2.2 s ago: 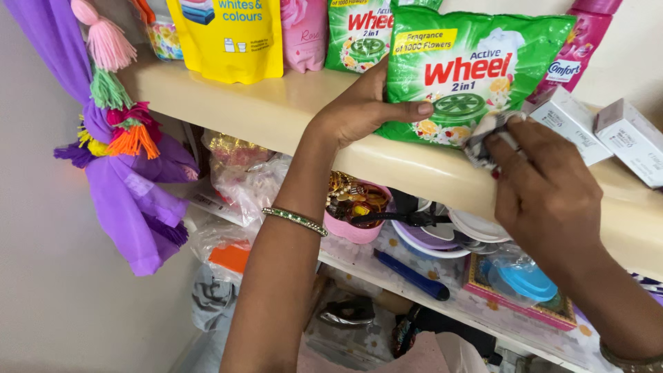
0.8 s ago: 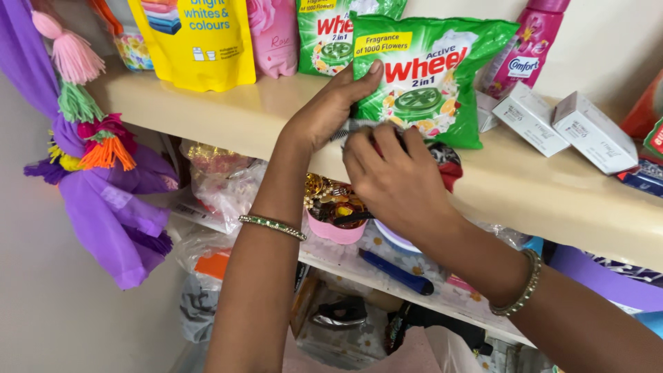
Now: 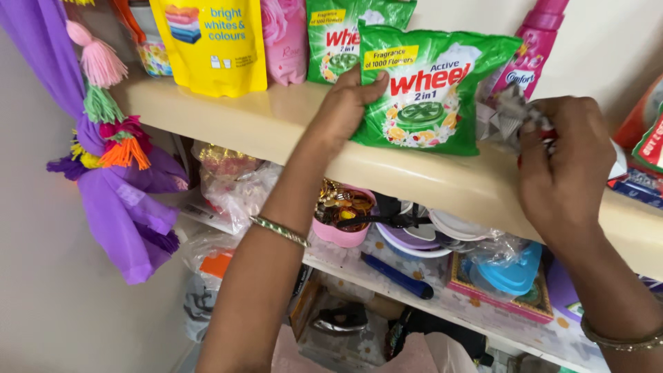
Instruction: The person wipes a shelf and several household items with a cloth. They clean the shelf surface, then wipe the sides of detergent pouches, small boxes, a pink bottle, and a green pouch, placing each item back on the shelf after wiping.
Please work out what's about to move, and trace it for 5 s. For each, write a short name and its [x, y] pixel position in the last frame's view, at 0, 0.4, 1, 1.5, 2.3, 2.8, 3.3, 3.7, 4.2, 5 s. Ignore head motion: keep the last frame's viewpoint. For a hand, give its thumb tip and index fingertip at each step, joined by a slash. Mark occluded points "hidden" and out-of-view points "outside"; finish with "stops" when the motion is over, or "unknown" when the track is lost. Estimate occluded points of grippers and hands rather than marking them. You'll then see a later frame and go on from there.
green Wheel detergent pouch: [427, 89] [447, 64] [506, 39] [433, 90] [441, 75] [437, 86] [439, 83] [440, 78] [427, 78] [423, 84]
checked black, white and red cloth: [515, 116] [544, 109] [537, 131] [495, 107] [423, 119] [425, 59] [421, 127] [418, 123] [498, 41] [471, 41]
left hand: [388, 75]/[396, 66] [383, 47]/[385, 23] [476, 90]/[437, 37] [395, 22]/[426, 48] [352, 42]/[418, 38] [339, 38]/[401, 28] [360, 37]/[423, 31] [359, 42]/[407, 44] [418, 99]/[406, 67] [421, 112]/[424, 72]
right hand: [531, 129]/[536, 123] [531, 115]/[571, 81] [481, 116]/[535, 84] [467, 112]/[486, 63] [369, 180]/[385, 106] [365, 112]/[386, 28] [361, 184]/[385, 121] [351, 195]/[378, 121] [448, 91]/[552, 20] [440, 55]/[497, 9]

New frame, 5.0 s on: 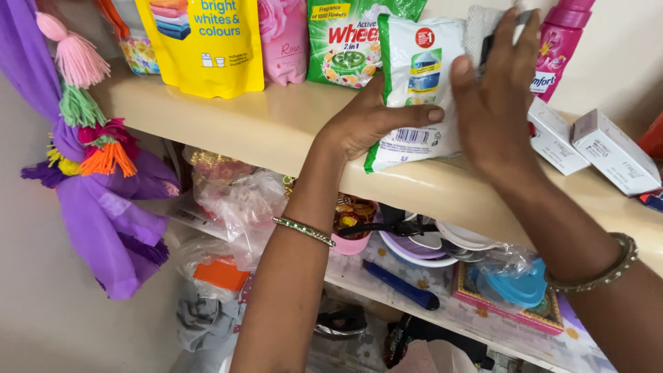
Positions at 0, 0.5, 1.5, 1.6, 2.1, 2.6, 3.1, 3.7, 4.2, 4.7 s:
green Wheel detergent pouch: [435, 91] [417, 91] [425, 90] [424, 89] [420, 86] [442, 86] [432, 89] [432, 87] [418, 75] [363, 65]
checked black, white and red cloth: [489, 47] [454, 84] [432, 174] [438, 172] [512, 138] [468, 145] [559, 52] [525, 99] [519, 174] [465, 182]
left hand: [434, 121]/[435, 77] [402, 59]/[425, 64] [395, 58]/[417, 66] [394, 59]/[413, 63] [375, 53]/[399, 63] [381, 58]/[410, 74] [374, 62]/[402, 79] [373, 62]/[400, 75] [369, 51]/[398, 56] [328, 46]/[344, 39]
right hand: [456, 61]/[516, 12] [455, 129]/[467, 68] [435, 185]/[408, 166] [445, 181]/[422, 161] [540, 160]/[509, 124] [485, 170]/[448, 138] [573, 76]/[571, 18] [552, 121]/[527, 75] [546, 189]/[515, 167] [450, 175]/[463, 163]

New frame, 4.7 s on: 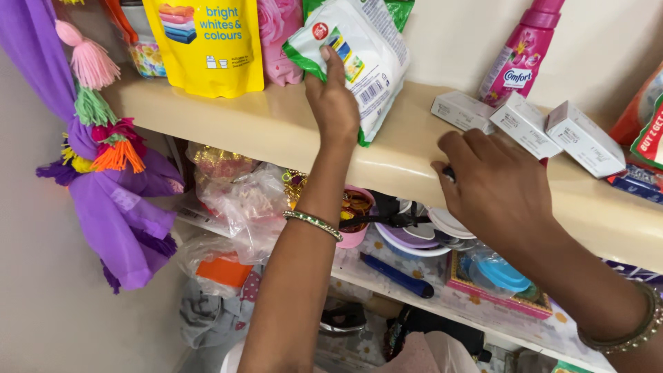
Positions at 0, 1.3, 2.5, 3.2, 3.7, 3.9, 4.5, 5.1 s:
green Wheel detergent pouch: [357, 64] [411, 82] [450, 54] [460, 22] [438, 49] [442, 62] [457, 67] [459, 63]
checked black, white and red cloth: [452, 172] [427, 135] [472, 82] [539, 37] [479, 65] [483, 77] [508, 83] [509, 69]
left hand: [324, 47]/[339, 40] [359, 49]/[375, 63] [378, 62]/[381, 78] [414, 77]/[412, 46] [420, 104]/[396, 61] [432, 111]/[407, 52] [425, 76]/[419, 41] [441, 29]/[446, 29]
right hand: [438, 166]/[450, 154] [399, 123]/[437, 92] [469, 41]/[491, 64] outside [469, 37]/[485, 34] [471, 56]/[496, 45] [500, 61]/[515, 54] [498, 35]/[512, 33]

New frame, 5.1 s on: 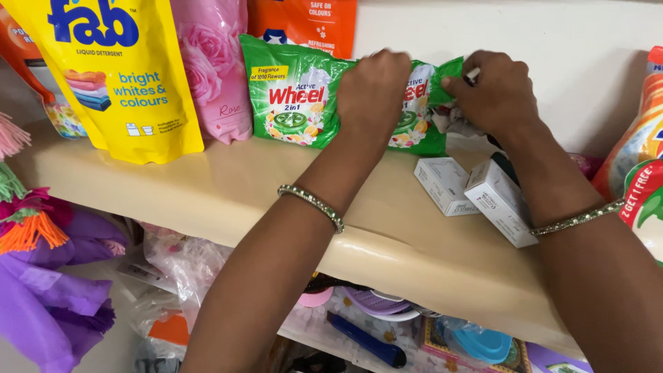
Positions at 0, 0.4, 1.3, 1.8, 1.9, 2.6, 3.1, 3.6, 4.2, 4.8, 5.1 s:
checked black, white and red cloth: [461, 114] [450, 103] [471, 98] [468, 105] [468, 110] [502, 72] [551, 138] [591, 201] [607, 206] [573, 206] [519, 212]
small white box: [445, 185] [445, 185] [445, 185] [445, 185] [445, 185] [445, 185] [445, 185] hidden hidden hidden [412, 167]
small white box: [501, 202] [501, 202] [501, 202] [501, 202] [501, 202] [501, 202] [501, 202] [513, 199] [496, 205] [474, 201] [465, 181]
small white box: [536, 200] [536, 200] [536, 200] [536, 200] [536, 200] [536, 200] [536, 200] [558, 198] [557, 201] [559, 232] [558, 233]
left hand: [388, 76]/[393, 76] [383, 62]/[388, 57] [373, 41]/[376, 37] [368, 56]/[375, 48] [368, 55]/[374, 47] [471, 142]/[452, 119] [470, 159]/[432, 122] [539, 196]/[492, 116] [495, 220]/[464, 164] [490, 219]/[435, 154] [490, 213]/[432, 150]
right hand: [446, 81]/[462, 78] [452, 67]/[454, 64] [463, 75]/[470, 74] [457, 78]/[470, 75] [457, 84]/[474, 81] [527, 36]/[549, 46] [523, 107]/[542, 116] [547, 195]/[562, 153] [548, 207]/[550, 152] [529, 216]/[530, 168] [478, 209]/[469, 155]

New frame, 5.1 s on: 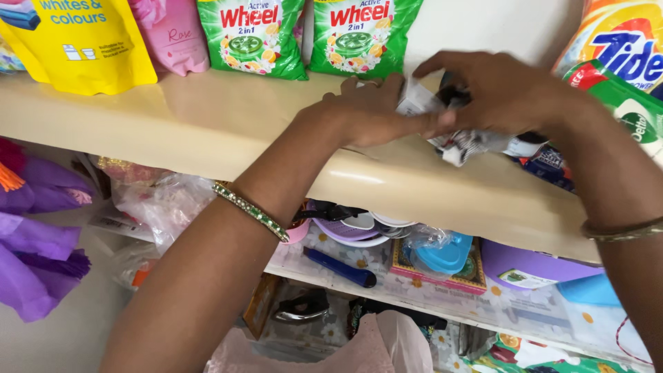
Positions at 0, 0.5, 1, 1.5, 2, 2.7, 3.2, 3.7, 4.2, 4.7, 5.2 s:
checked black, white and red cloth: [471, 130] [542, 89] [659, 76] [559, 57] outside [247, 33] [292, 71] [255, 38] [311, 104] [345, 38] [269, 63]
small white box: [365, 87] [393, 104] [432, 122] [429, 114] [337, 68] [291, 70] [264, 49] [289, 78] [269, 47] [278, 34] [285, 65]
small white box: [418, 99] [487, 65] [503, 98] stops
left hand: [442, 130]/[390, 75] [406, 131]/[388, 86] [441, 151]/[438, 63] [438, 135]/[412, 96] [298, 16]/[354, 41] [239, 33]/[305, 30] [196, 24]/[273, 22] [236, 28]/[282, 14] [218, 16]/[253, 9] [302, 63]/[266, 24] [299, 66]/[282, 40]
right hand: [432, 129]/[425, 75] [493, 101]/[512, 50] [605, 27]/[627, 23] [540, 47]/[573, 56] outside [301, 95]/[226, 19] [341, 75]/[299, 82] [302, 77]/[234, 45] [358, 107]/[307, 114] [351, 23]/[321, 5] [319, 78]/[243, 51]

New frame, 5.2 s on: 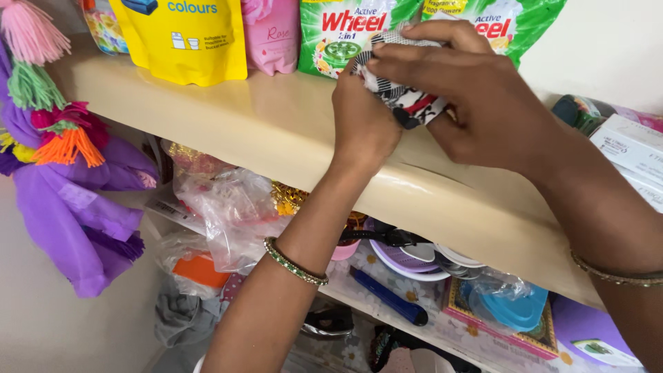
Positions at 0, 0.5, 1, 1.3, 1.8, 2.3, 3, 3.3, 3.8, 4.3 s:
checked black, white and red cloth: [399, 83] [478, 33] [399, 70] [383, 100] [407, 80] [391, 67] [388, 83] [402, 58] [415, 80] [445, 79]
small white box: [392, 83] [413, 55] [383, 79] [392, 58] [387, 52] [385, 56] [409, 39] [371, 79] [392, 89] [402, 78]
left hand: [408, 86]/[395, 57] [421, 82]/[405, 61] [337, 38]/[386, 31] [315, 35]/[366, 46] [317, 36]/[375, 27] [313, 36]/[381, 22] [329, 47]/[376, 24] [334, 41]/[368, 29] [348, 47]/[390, 31] [435, 65]/[425, 52]
right hand: [447, 104]/[377, 68] [498, 39]/[458, 2] [438, 110]/[387, 48] [434, 120]/[378, 118] [448, 102]/[407, 96] [417, 111]/[379, 94] [450, 113]/[386, 87] [449, 98]/[391, 60] [467, 100]/[401, 67] [473, 92]/[412, 59]

